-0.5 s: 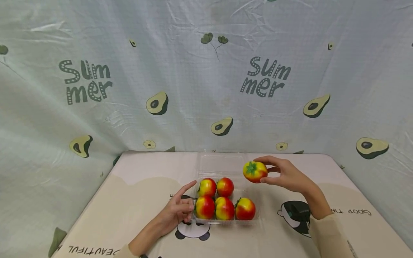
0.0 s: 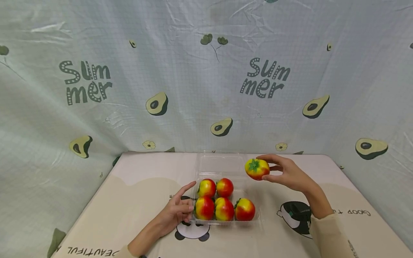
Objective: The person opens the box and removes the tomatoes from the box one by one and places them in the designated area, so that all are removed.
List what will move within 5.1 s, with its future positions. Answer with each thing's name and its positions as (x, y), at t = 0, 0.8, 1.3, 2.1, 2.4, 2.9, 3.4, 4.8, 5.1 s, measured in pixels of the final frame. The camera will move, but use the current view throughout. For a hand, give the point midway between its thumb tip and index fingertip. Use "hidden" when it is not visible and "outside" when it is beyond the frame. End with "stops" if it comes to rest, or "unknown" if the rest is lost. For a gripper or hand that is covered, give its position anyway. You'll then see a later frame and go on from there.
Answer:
red and yellow tomato: (257, 168) (261, 164) (263, 163) (266, 163) (266, 163) (267, 164) (268, 166) stops
right hand: (257, 168) (261, 164) (263, 163) (266, 163) (266, 163) (267, 164) (267, 165) stops

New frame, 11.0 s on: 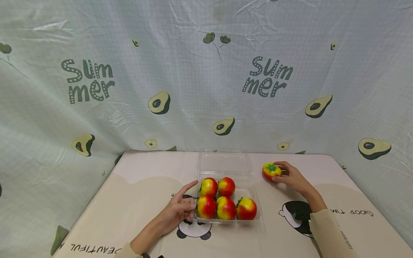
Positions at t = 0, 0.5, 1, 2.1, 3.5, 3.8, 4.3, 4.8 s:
right hand: (270, 170) (270, 171) (270, 170) (274, 166) (270, 159) (264, 162) (252, 170) (244, 184)

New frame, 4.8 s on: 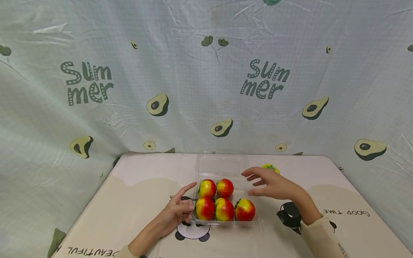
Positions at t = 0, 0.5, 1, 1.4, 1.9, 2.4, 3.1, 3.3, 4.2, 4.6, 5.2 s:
red and yellow tomato: (245, 210) (245, 210) (245, 210) (245, 210) (244, 210) (244, 209) (243, 198) (243, 195) (250, 184) (253, 176) (263, 166)
right hand: (242, 184) (237, 194) (236, 201) (236, 205) (235, 208) (236, 206) (238, 197) (238, 195) (245, 183) (250, 176) (260, 165)

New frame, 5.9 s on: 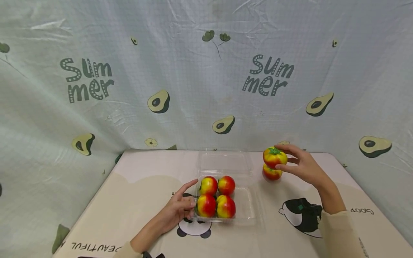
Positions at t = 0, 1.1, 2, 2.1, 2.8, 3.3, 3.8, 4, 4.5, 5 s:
red and yellow tomato: (275, 158) (284, 155) (287, 156) (287, 156) (290, 155) (293, 156) (294, 159) (294, 161) (294, 165) (293, 167)
right hand: (273, 156) (282, 154) (285, 153) (285, 153) (289, 153) (291, 154) (292, 157) (292, 159) (292, 163) (290, 165)

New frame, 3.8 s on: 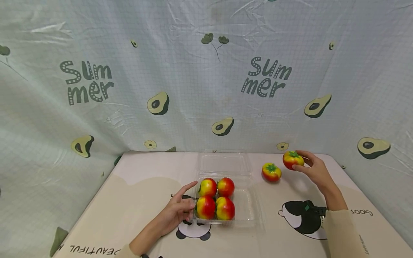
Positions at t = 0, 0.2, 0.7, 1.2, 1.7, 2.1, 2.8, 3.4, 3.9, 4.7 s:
red and yellow tomato: (293, 160) (293, 162) (293, 166) (292, 168) (292, 171) stops
right hand: (291, 158) (291, 160) (291, 163) (290, 166) (289, 168) stops

